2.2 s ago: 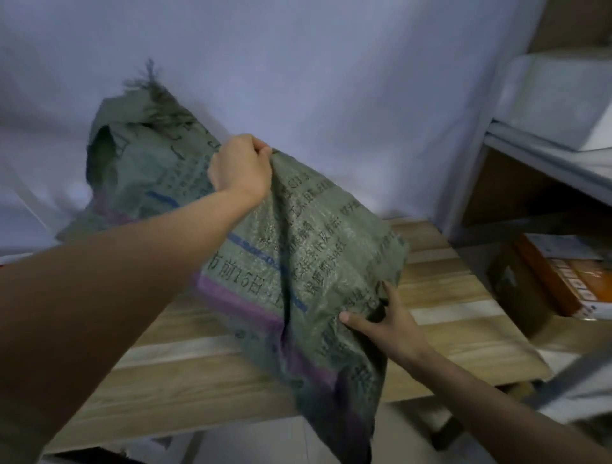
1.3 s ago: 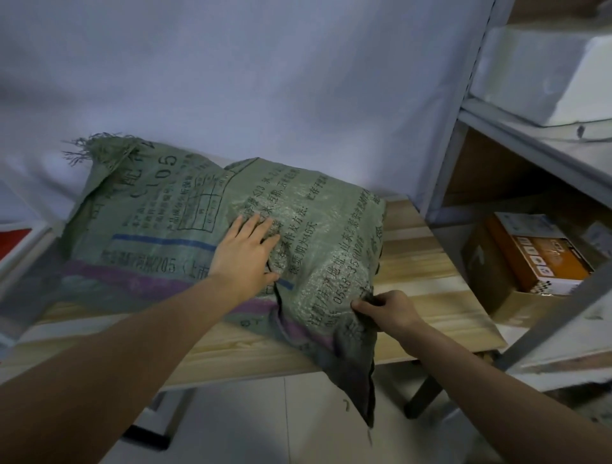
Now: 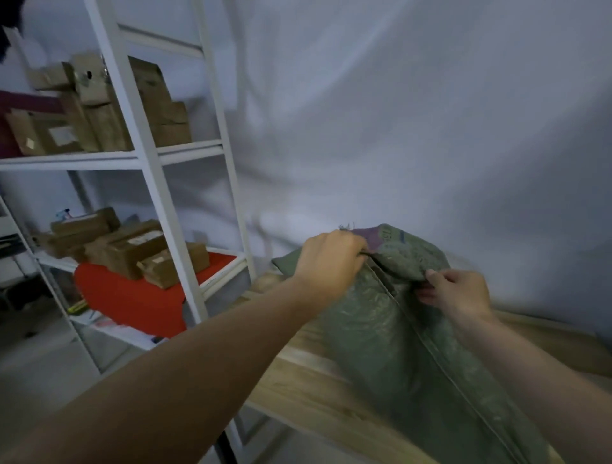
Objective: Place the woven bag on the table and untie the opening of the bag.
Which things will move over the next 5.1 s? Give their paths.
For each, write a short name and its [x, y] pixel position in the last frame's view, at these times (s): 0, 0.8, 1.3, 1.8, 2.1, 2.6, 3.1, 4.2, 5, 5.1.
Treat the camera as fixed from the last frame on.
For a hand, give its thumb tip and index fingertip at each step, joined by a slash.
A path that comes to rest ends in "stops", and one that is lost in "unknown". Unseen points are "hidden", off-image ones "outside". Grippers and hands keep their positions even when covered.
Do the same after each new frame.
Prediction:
green woven sack: [402, 335] [424, 276] [431, 277] [424, 267] [402, 246] [380, 215] [378, 208] [366, 228] [369, 222] [373, 215]
left hand: [363, 247]/[362, 249] [393, 180]/[384, 174] [447, 213]/[449, 173] [435, 177]/[427, 184] [405, 146]/[406, 154] [352, 117]/[355, 123] [344, 121]/[339, 126] [352, 162]/[333, 162] [346, 165]/[345, 163] [351, 153]/[349, 151]
right hand: [427, 269]/[421, 280] [487, 233]/[485, 234] [469, 209]/[463, 212] [488, 266]/[510, 267] [499, 218]/[501, 222] [460, 131]/[457, 134] [417, 118]/[416, 120] [421, 162]/[435, 161] [431, 137]/[429, 146] [441, 131]/[439, 141]

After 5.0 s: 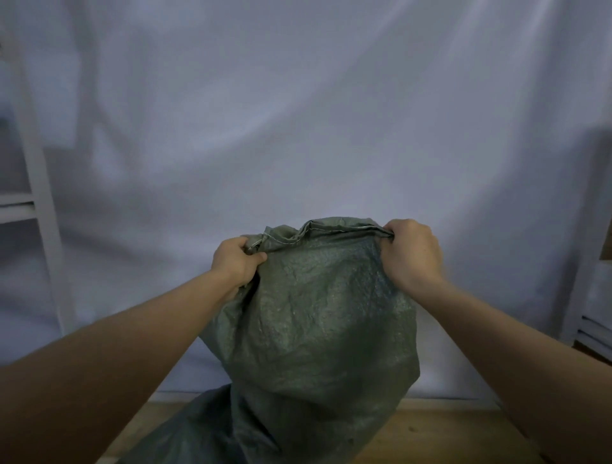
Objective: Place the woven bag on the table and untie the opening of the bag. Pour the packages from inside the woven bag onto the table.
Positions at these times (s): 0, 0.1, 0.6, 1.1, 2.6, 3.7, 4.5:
green woven sack: [311, 349] [316, 338] [358, 273] [361, 280] [322, 341] [343, 273] [344, 288]
left hand: [266, 254]/[264, 250] [273, 237]/[271, 236] [323, 160]/[321, 161] [319, 154]/[311, 155] [253, 253]/[242, 252] [286, 151]/[285, 154] [301, 214]/[302, 210]
right hand: [390, 233]/[386, 242] [401, 225]/[398, 237] [452, 164]/[443, 174] [446, 154]/[435, 159] [353, 264]/[381, 258] [403, 161]/[396, 160] [393, 209]/[383, 212]

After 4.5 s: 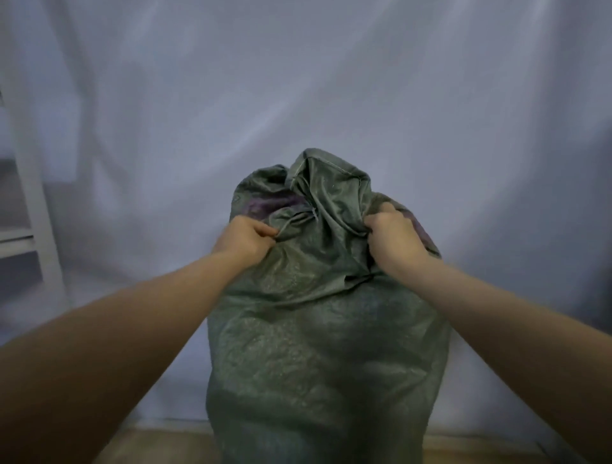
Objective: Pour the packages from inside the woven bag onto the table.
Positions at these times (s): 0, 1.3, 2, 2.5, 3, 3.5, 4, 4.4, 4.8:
green woven sack: [325, 320] [322, 332] [324, 288] [326, 278] [337, 283] [326, 287] [313, 302] [320, 315] [323, 310]
left hand: [277, 239]/[279, 234] [262, 297]/[253, 294] [271, 205]/[266, 211] [278, 208]/[275, 209] [282, 231]/[276, 231] [286, 202]/[281, 198] [280, 214]/[306, 180] [260, 229]/[257, 231] [256, 227]/[252, 232]
right hand: [376, 230]/[367, 233] [362, 252]/[365, 253] [390, 175]/[385, 175] [394, 170]/[388, 177] [390, 191]/[387, 196] [369, 194]/[350, 190] [330, 227]/[312, 224] [373, 236]/[383, 202] [385, 230]/[382, 241]

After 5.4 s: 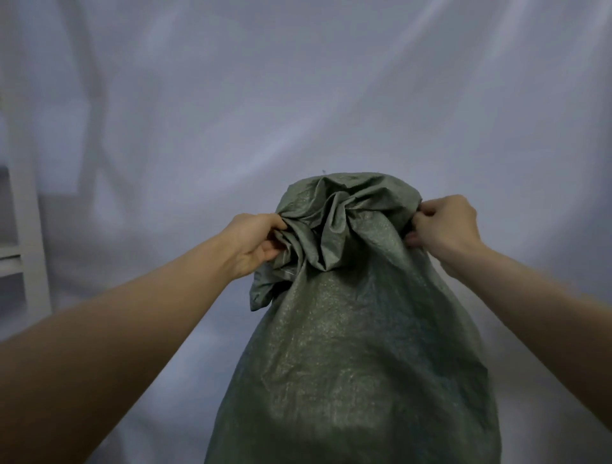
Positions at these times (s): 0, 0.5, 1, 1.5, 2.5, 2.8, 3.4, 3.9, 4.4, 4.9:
green woven sack: [354, 335] [337, 356] [327, 372] [324, 369] [299, 316] [285, 319] [265, 355] [259, 365] [268, 382] [266, 379]
left hand: [285, 229]/[289, 227] [357, 250]/[338, 237] [323, 242]/[317, 240] [311, 238]/[308, 242] [260, 196]/[261, 197] [236, 193]/[235, 190] [224, 243]/[223, 246] [243, 256]/[243, 261] [260, 251]/[290, 270] [274, 229]/[299, 250]
right hand: [421, 218]/[407, 229] [356, 245]/[329, 236] [381, 325]/[403, 288] [372, 307]/[378, 300] [368, 245]/[366, 248] [357, 220]/[351, 226] [343, 248]/[336, 252] [318, 242]/[315, 256] [276, 253]/[306, 254] [300, 273]/[306, 271]

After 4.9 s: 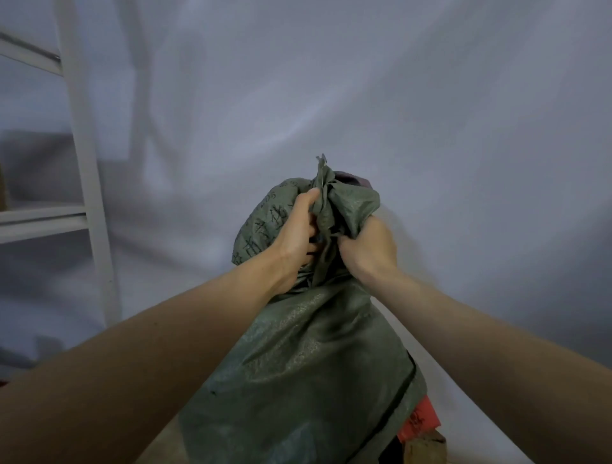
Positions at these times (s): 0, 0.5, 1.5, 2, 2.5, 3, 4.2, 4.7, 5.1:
green woven sack: [306, 330] [302, 333] [304, 322] [331, 317] [302, 303] [267, 284] [270, 269] [311, 276] [320, 286]
left hand: [318, 191]/[339, 214] [308, 188]/[331, 216] [267, 254]/[263, 256] [287, 258]/[278, 253] [268, 247]/[262, 245] [237, 228]/[231, 228] [243, 250]/[239, 254] [270, 246]/[264, 247] [284, 251]/[276, 253]
right hand: [339, 236]/[345, 234] [329, 220]/[341, 224] [373, 211]/[372, 213] [392, 213]/[389, 213] [368, 206]/[367, 204] [334, 184]/[335, 181] [344, 176]/[338, 172] [390, 193]/[384, 191] [403, 192]/[398, 190]

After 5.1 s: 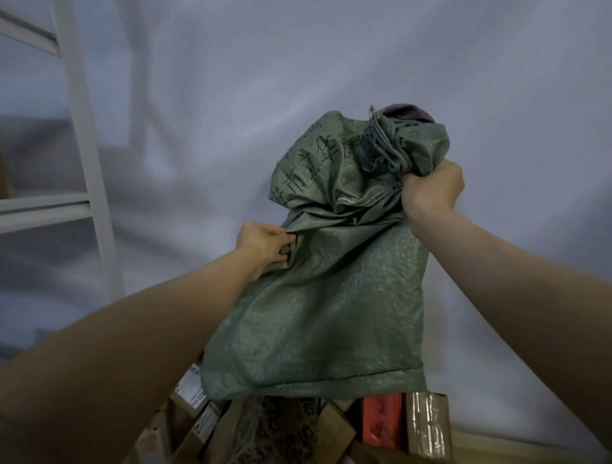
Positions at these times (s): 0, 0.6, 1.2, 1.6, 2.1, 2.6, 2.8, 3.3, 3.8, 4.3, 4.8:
green woven sack: [335, 268] [350, 262] [342, 257] [322, 252] [318, 232] [427, 237] [490, 323] hidden hidden hidden hidden
left hand: [297, 236]/[288, 238] [305, 217]/[297, 220] [295, 215]/[295, 217] [277, 199]/[280, 202] [266, 162]/[269, 164] [328, 103]/[325, 106] [396, 108]/[394, 104] unknown
right hand: [415, 176]/[411, 174] [433, 166]/[433, 164] [428, 158]/[429, 153] [421, 157]/[422, 151] [433, 129]/[446, 122] outside outside unknown

